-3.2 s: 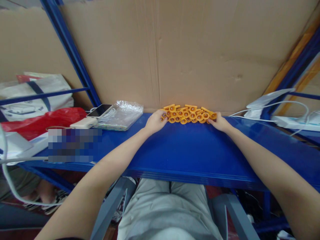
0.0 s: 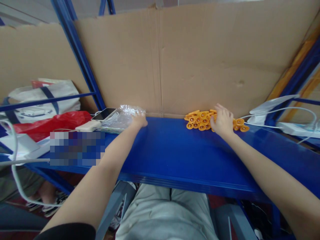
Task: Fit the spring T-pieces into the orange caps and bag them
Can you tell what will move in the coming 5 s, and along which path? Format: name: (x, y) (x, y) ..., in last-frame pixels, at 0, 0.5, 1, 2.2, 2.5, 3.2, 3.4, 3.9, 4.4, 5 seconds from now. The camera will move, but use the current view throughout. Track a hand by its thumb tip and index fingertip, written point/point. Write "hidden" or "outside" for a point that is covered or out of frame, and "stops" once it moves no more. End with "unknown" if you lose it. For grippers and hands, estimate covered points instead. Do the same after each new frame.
orange cap with T-piece: hidden hidden hidden (188, 123) (188, 124) (189, 116) (190, 124) (184, 127) stops
right hand: (212, 117)/(212, 106) (195, 130)/(187, 125) (195, 130)/(188, 127) (188, 127)/(188, 123) (190, 128)/(191, 124) (193, 117)/(192, 113) (193, 121)/(191, 117) (189, 127)/(187, 123) (187, 127)/(186, 122) (183, 127)/(184, 124)

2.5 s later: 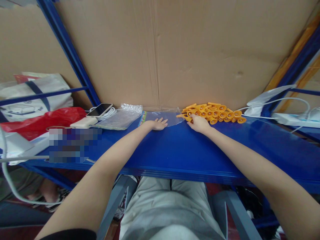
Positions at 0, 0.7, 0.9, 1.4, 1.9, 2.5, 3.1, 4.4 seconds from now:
clear plastic bag with colored header: (161, 118) (162, 119) (162, 120) (162, 119) (158, 118) (158, 119) (161, 119) (170, 122)
orange cap with T-piece: (186, 118) (187, 109) (189, 117) (182, 120) (181, 121) (180, 120) (178, 121) (169, 122)
left hand: (167, 124)/(167, 120) (164, 125)/(166, 121) (165, 126)/(166, 121) (165, 127)/(166, 118) (168, 124)/(175, 122) (171, 123)/(171, 121) (171, 124)/(173, 125) (154, 121)/(156, 116)
right hand: (188, 122)/(189, 117) (191, 111)/(190, 106) (191, 115)/(189, 110) (187, 121)/(185, 116) (186, 121)/(184, 116) (181, 121)/(182, 117) (178, 124)/(180, 120) (179, 128)/(178, 122)

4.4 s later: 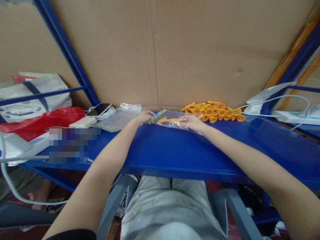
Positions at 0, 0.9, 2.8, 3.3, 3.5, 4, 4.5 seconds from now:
orange cap with T-piece: (169, 121) (163, 125) (157, 122) stops
orange cap with T-piece: hidden hidden (196, 106) (195, 106) (194, 107) (189, 108) (185, 108)
right hand: (178, 126)/(178, 121) (176, 126)/(174, 122) (194, 114)/(192, 108) (193, 115)/(193, 111) (196, 114)/(194, 111) (193, 107)/(190, 101) (189, 108)/(188, 106)

